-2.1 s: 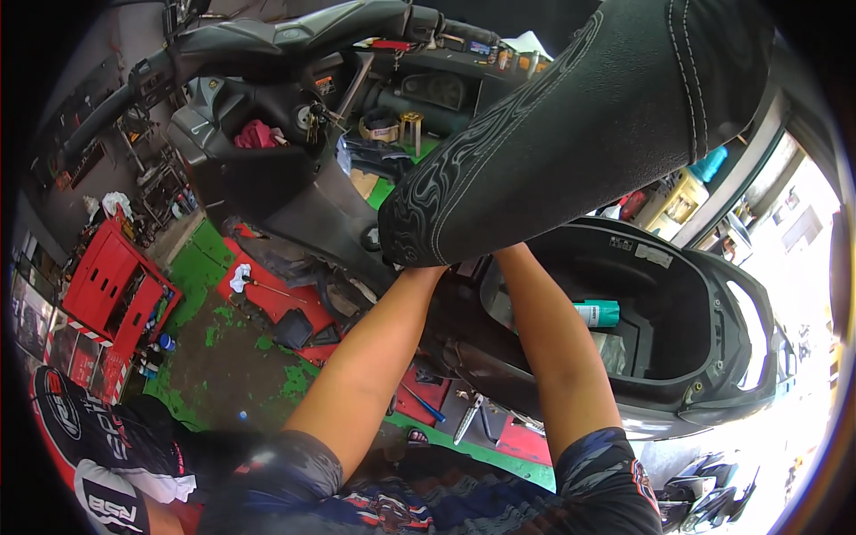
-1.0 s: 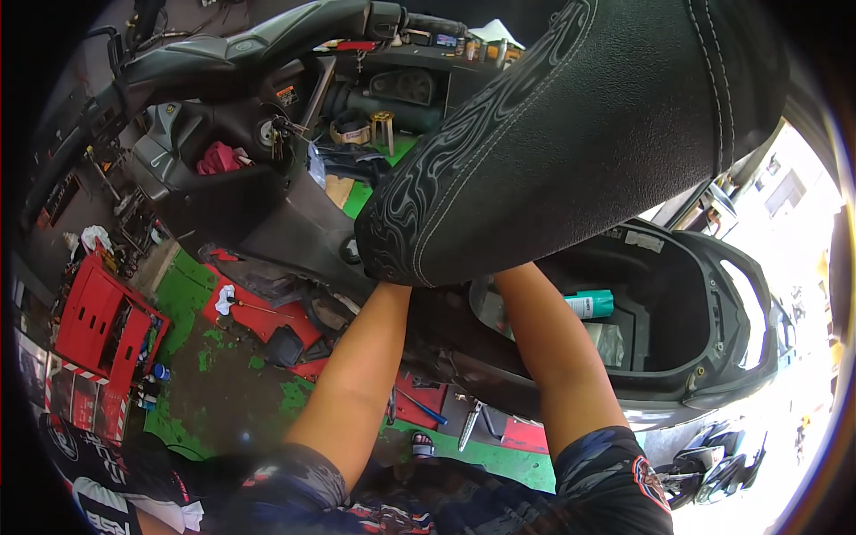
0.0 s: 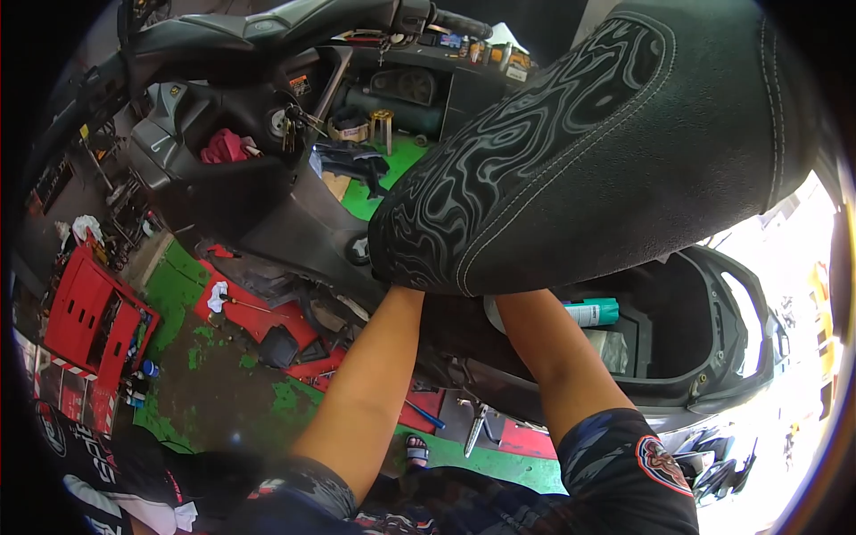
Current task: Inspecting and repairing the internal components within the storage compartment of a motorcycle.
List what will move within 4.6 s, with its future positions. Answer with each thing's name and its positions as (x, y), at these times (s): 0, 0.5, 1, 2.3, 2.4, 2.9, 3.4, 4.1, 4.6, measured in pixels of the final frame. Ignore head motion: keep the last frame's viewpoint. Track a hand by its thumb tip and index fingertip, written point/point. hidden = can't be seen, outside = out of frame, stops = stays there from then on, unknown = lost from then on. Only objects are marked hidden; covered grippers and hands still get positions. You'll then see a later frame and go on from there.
left hand: (457, 228)/(441, 200) (460, 243)/(449, 211) (436, 245)/(433, 239) (446, 243)/(442, 230) (448, 242)/(443, 227) (446, 245)/(438, 211) unknown
right hand: (431, 260)/(424, 229) (429, 224)/(421, 193) (445, 221)/(435, 211) (440, 221)/(436, 204) (442, 216)/(436, 195) (425, 210)/(422, 181) (443, 200)/(445, 173) (489, 164)/(464, 152) (501, 171)/(474, 162)

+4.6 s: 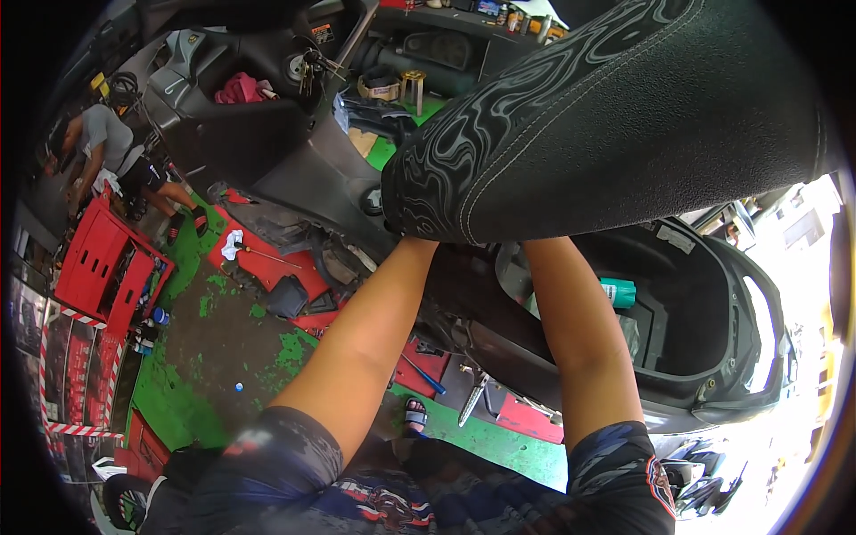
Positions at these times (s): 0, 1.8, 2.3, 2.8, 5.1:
right hand: (517, 129)/(489, 118) (496, 121)/(477, 107) unknown

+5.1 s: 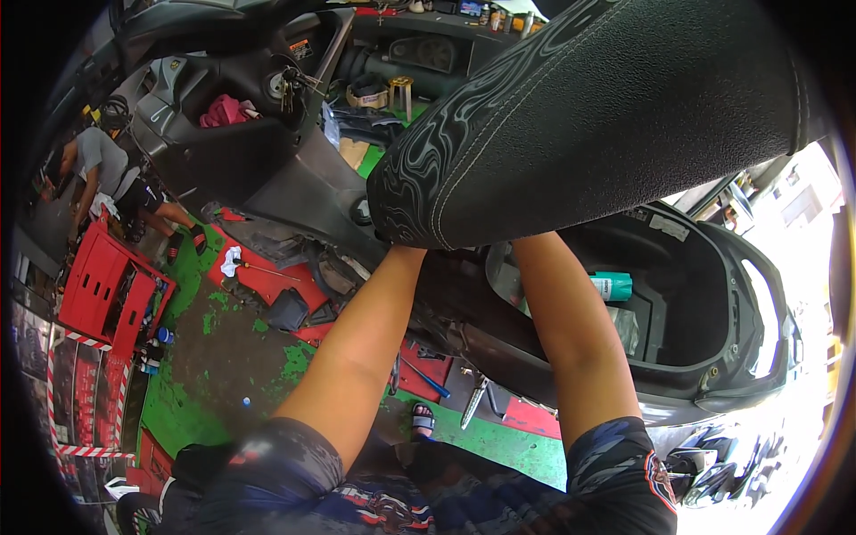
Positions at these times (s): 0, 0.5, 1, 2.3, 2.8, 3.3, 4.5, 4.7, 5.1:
left hand: (448, 197)/(435, 168) (420, 181)/(430, 161) (443, 195)/(424, 166) (443, 207)/(423, 175) (449, 193)/(433, 164) stops

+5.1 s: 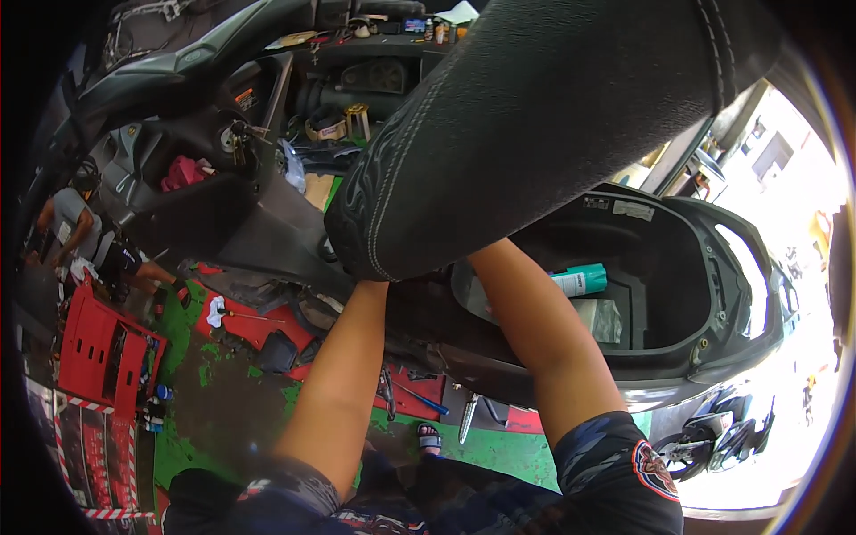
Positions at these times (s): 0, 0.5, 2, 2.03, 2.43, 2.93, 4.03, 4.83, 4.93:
red motorcycle battery: hidden hidden hidden hidden (424, 255) (402, 272) (424, 265) stops
yellow and black screwdriver: hidden hidden hidden hidden (359, 344) (408, 325) (303, 437) (298, 439) (297, 441)
left hand: (400, 218)/(384, 192) (380, 222)/(380, 208) (414, 273)/(411, 261) (421, 283)/(418, 271) (369, 333)/(364, 322) (424, 346)/(407, 322) (310, 444)/(298, 435) stops
right hand: (397, 187)/(393, 164) (386, 205)/(390, 192) (407, 196)/(406, 186) (417, 194)/(414, 184) (392, 206)/(385, 187) (392, 341)/(411, 312) (428, 270)/(417, 239) (434, 254)/(415, 218) (430, 245)/(410, 209)

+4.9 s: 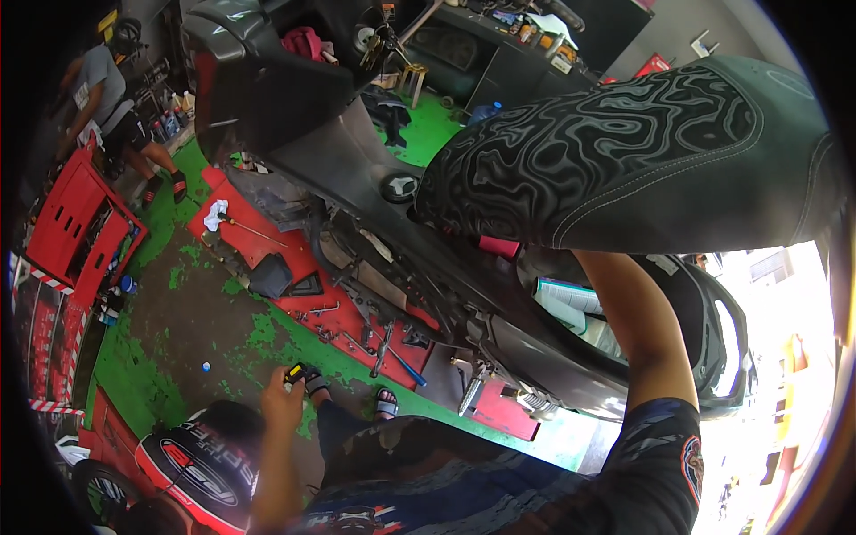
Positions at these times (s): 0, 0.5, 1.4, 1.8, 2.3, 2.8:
red motorcycle battery: (499, 246) (516, 253) (545, 265) (545, 273) (551, 277) (602, 287)
yellow and black screwdriver: (294, 373) (299, 367) (275, 396) (275, 382) (314, 362) (359, 338)
left hand: (302, 381)/(291, 368) (305, 376)/(297, 366) (283, 406)/(274, 397) (286, 394)/(277, 385) (289, 376)/(280, 365) (363, 349)/(361, 331)
right hand: (508, 227)/(498, 188) (553, 224)/(544, 180) (553, 257)/(565, 227) (561, 280)/(572, 243) (558, 293)/(572, 248) (547, 331)/(551, 298)

